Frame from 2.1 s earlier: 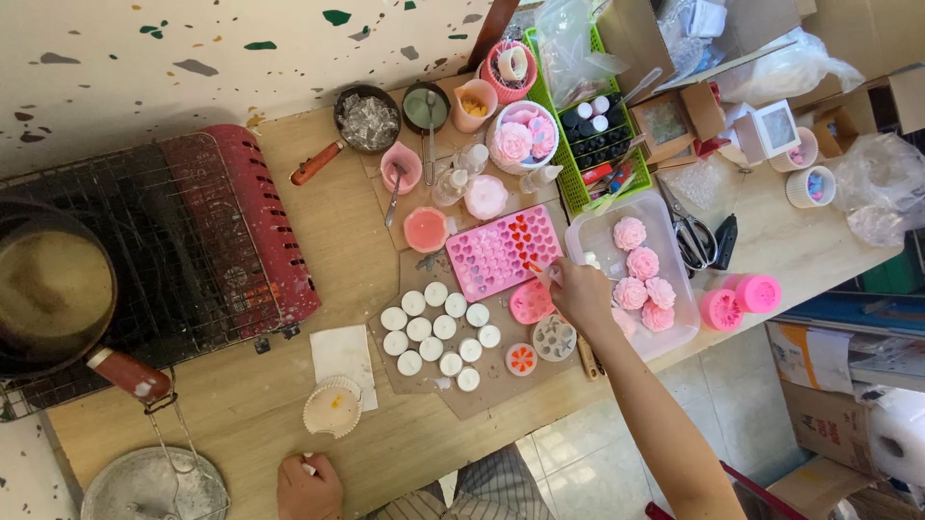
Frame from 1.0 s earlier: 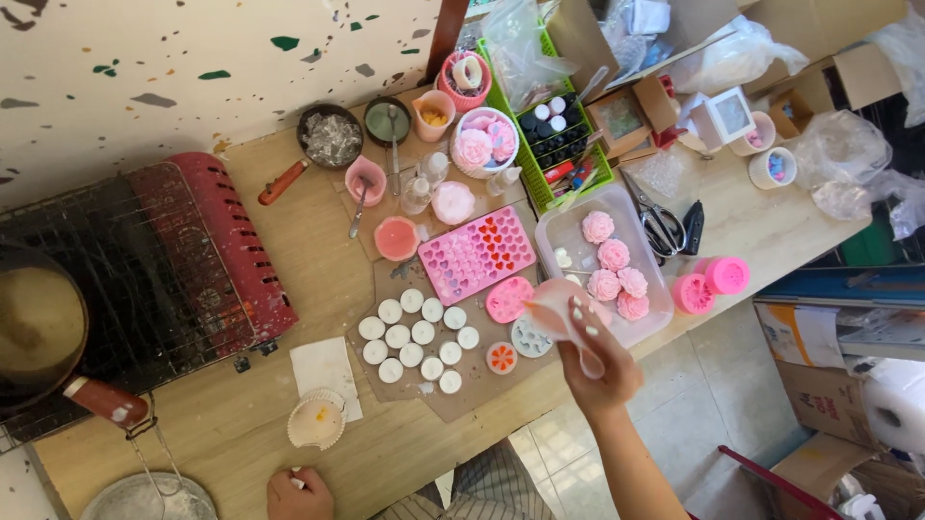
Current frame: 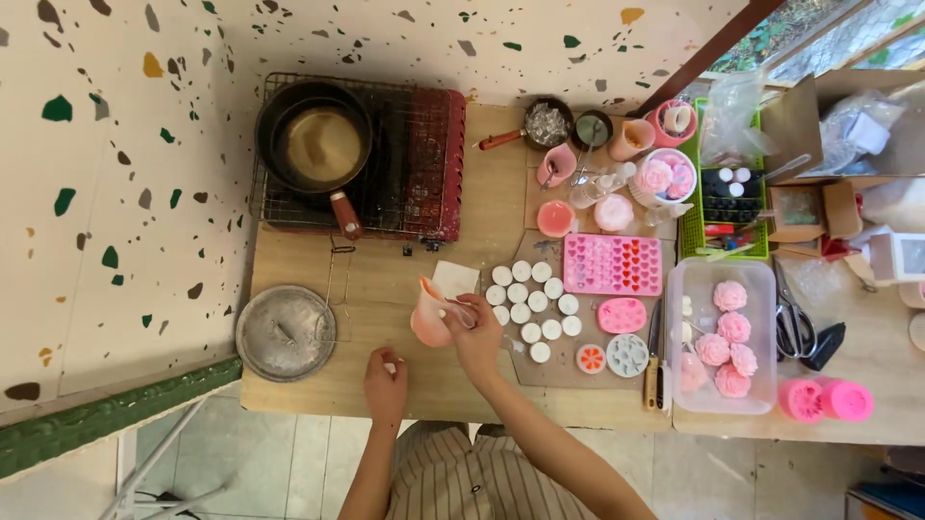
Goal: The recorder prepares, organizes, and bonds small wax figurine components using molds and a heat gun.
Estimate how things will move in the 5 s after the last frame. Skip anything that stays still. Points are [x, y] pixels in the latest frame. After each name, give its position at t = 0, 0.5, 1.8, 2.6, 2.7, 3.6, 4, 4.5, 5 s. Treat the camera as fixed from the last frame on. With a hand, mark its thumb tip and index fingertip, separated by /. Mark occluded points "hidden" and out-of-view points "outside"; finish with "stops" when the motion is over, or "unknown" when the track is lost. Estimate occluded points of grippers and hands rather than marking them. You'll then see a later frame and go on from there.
pouring cup with orange wax: [432, 318] [406, 350] [352, 380] stops
crumpled stained tissue: [390, 367] hidden [352, 472] outside outside outside outside outside [437, 395]
left hand: [399, 359]/[390, 350] [432, 367]/[401, 340] [369, 416]/[356, 417] [446, 414]/[464, 398] [474, 426]/[497, 404] [527, 467]/[560, 439] [597, 470]/[622, 456] [584, 448]/[596, 441] [431, 366]/[422, 360]
right hand: [447, 316]/[456, 300] [426, 349]/[433, 329] [567, 388]/[588, 359] [680, 446]/[696, 396] [683, 442]/[698, 406] [626, 484]/[634, 475] [615, 414]/[624, 399] [596, 435]/[600, 438] [565, 408]/[568, 403]

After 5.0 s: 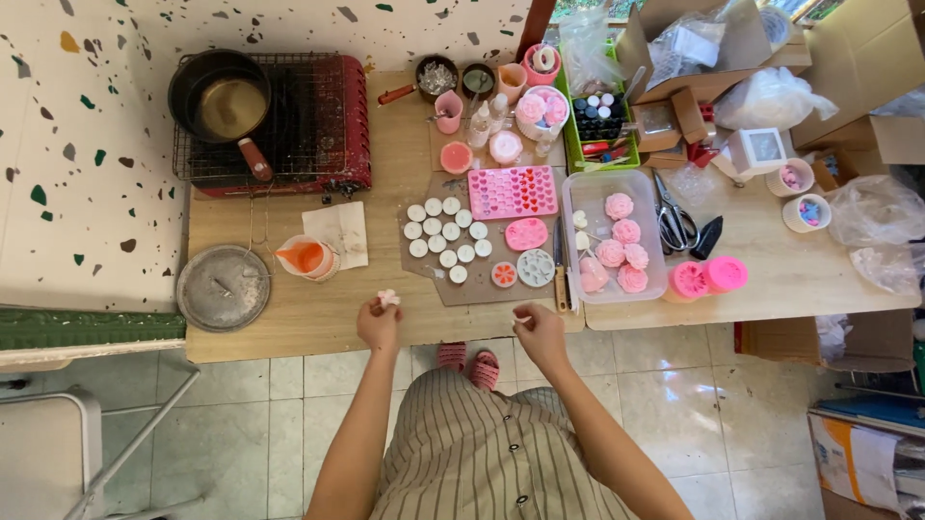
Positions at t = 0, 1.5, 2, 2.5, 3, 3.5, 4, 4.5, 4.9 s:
crumpled stained tissue: [387, 299] [377, 233] stops
white tealight candle: [483, 248] [483, 248] [483, 248] [488, 238] [491, 233] [467, 241] [440, 252] [436, 238] [408, 273]
white tealight candle: [458, 273] [458, 273] [458, 273] [458, 273] [458, 273] [469, 251] [477, 236] [448, 242] [403, 284]
white tealight candle: [465, 253] [465, 253] [465, 253] [465, 253] [465, 253] [465, 253] [465, 253] [465, 253] [473, 218]
left hand: [393, 304]/[385, 299] [380, 282]/[382, 287] [418, 244]/[406, 226] [424, 295]/[420, 284] [391, 313]/[388, 304] [448, 233]/[464, 232] [426, 244]/[435, 245] [416, 229]/[436, 229] [393, 262]/[416, 260]
right hand: [511, 318]/[514, 316] [600, 377]/[644, 381] unknown

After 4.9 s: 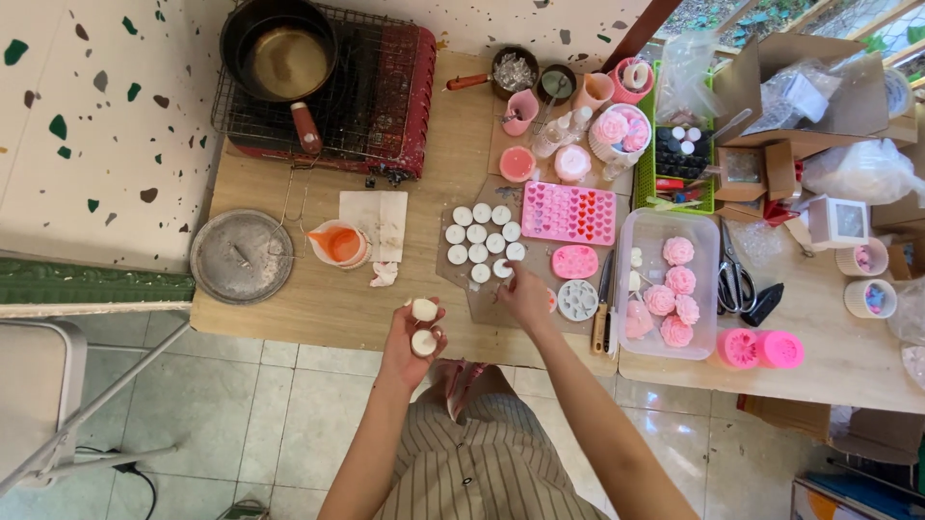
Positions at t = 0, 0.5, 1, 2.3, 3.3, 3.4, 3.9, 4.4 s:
white tealight candle: [423, 309] [439, 294] [414, 309] [767, 354] outside outside [890, 161] [810, 184]
white tealight candle: [423, 342] [445, 323] [420, 340] [640, 367] [838, 301] [827, 268] [772, 203] [729, 221]
white tealight candle: [503, 269] [505, 278] [441, 318] [791, 389] outside outside [874, 185] [827, 201]
white tealight candle: [480, 273] [480, 273] [480, 273] [869, 423] outside [880, 487] [840, 246] [915, 176]
left hand: [410, 304]/[435, 302] [427, 285]/[460, 284] [398, 301]/[433, 298] [648, 298]/[697, 324] [836, 257]/[866, 265] [822, 229]/[850, 235] [766, 168]/[791, 177] [725, 190]/[746, 203]
right hand: [501, 287]/[505, 269] [511, 295]/[515, 268] [500, 287]/[508, 271] [799, 443]/[786, 367] outside/[826, 502] [822, 495]/[815, 470] [781, 258]/[797, 243] [786, 223]/[791, 194]

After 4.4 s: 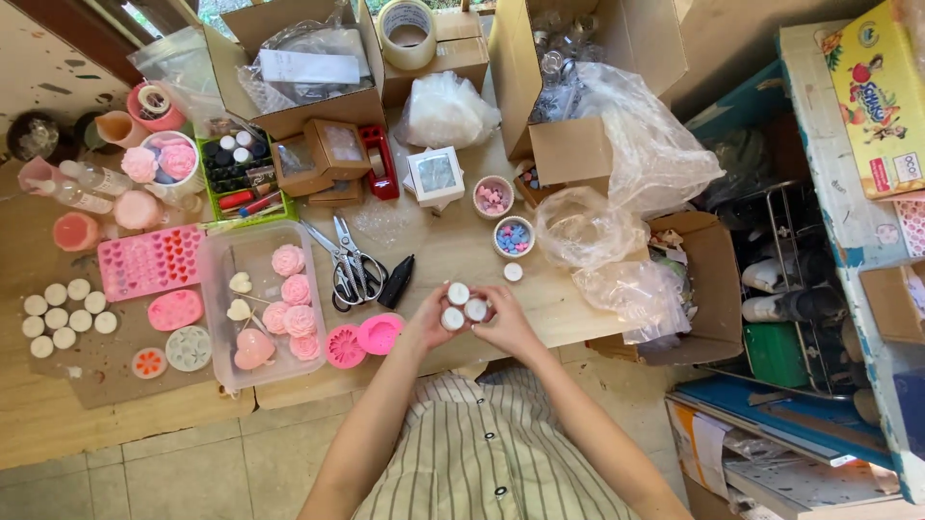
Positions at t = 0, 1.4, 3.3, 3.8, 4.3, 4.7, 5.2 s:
white tealight candle: [458, 293] [499, 280] stops
white tealight candle: [452, 318] [487, 312] [514, 325] stops
white tealight candle: [476, 309] [535, 302] stops
small purple wax figurine: hidden hidden hidden hidden hidden [518, 254] [488, 284]
left hand: [447, 283]/[474, 289] [479, 311]/[483, 314] unknown
right hand: [476, 323]/[477, 290] [480, 321]/[489, 301] [526, 229]/[522, 206] [552, 238]/[562, 229] [540, 236]/[545, 226] [527, 250]/[521, 246] [532, 253]/[534, 249]

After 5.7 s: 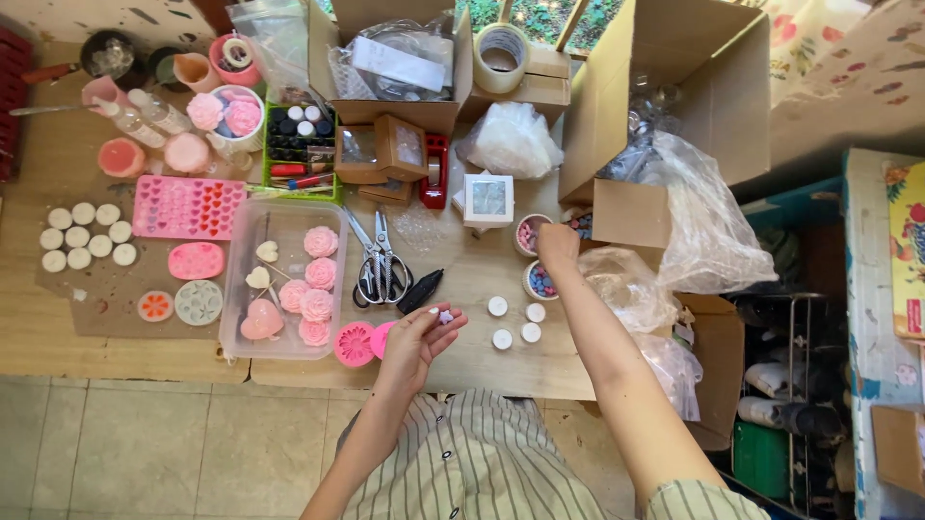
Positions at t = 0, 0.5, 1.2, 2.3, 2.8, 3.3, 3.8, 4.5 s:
small purple wax figurine: [445, 316] [456, 293] [456, 294] [454, 298] [440, 291] [417, 288] [452, 301] [507, 321]
small purple wax figurine: hidden [497, 286] [457, 313] [453, 315] [441, 310] [417, 305] [449, 319] [500, 342]
small purple wax figurine pair: hidden hidden hidden hidden hidden [537, 262] [471, 350] [461, 355]
left hand: [433, 314]/[444, 307] [414, 287]/[453, 282] [437, 298]/[455, 286] [432, 296]/[450, 291] [409, 288]/[440, 282] [379, 285]/[416, 273] [474, 325]/[502, 335] [454, 312]/[510, 307]
right hand: [544, 235]/[547, 237] [509, 293]/[502, 283] [466, 315]/[469, 316] [520, 246]/[527, 248] [541, 255]/[541, 246] [540, 267]/[536, 260] [478, 361]/[476, 346] [520, 355]/[521, 339]

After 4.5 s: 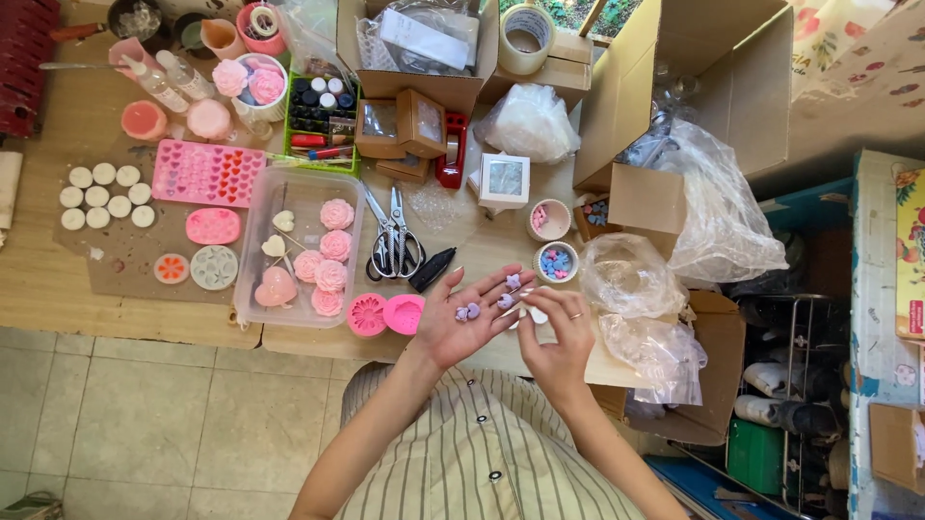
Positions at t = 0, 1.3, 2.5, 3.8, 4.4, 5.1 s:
small purple wax figurine: [513, 280] [449, 331] [459, 286] [464, 281] [355, 259] [280, 303]
small purple wax figurine: [506, 300] [454, 342] [471, 294] [476, 287] [370, 261] [295, 301]
small purple wax figurine pair: [467, 312] [420, 355] [427, 307] [430, 305] [332, 295] [265, 344]
left hand: [461, 269]/[516, 267] [410, 310]/[461, 311] [423, 264]/[470, 262] [418, 254]/[477, 255] [303, 251]/[364, 234] [220, 309]/[278, 273]
right hand: [525, 313]/[528, 297] [460, 351]/[456, 327] [478, 310]/[483, 286] [486, 329]/[491, 271] [539, 292]/[584, 241] [517, 245]/[519, 188]

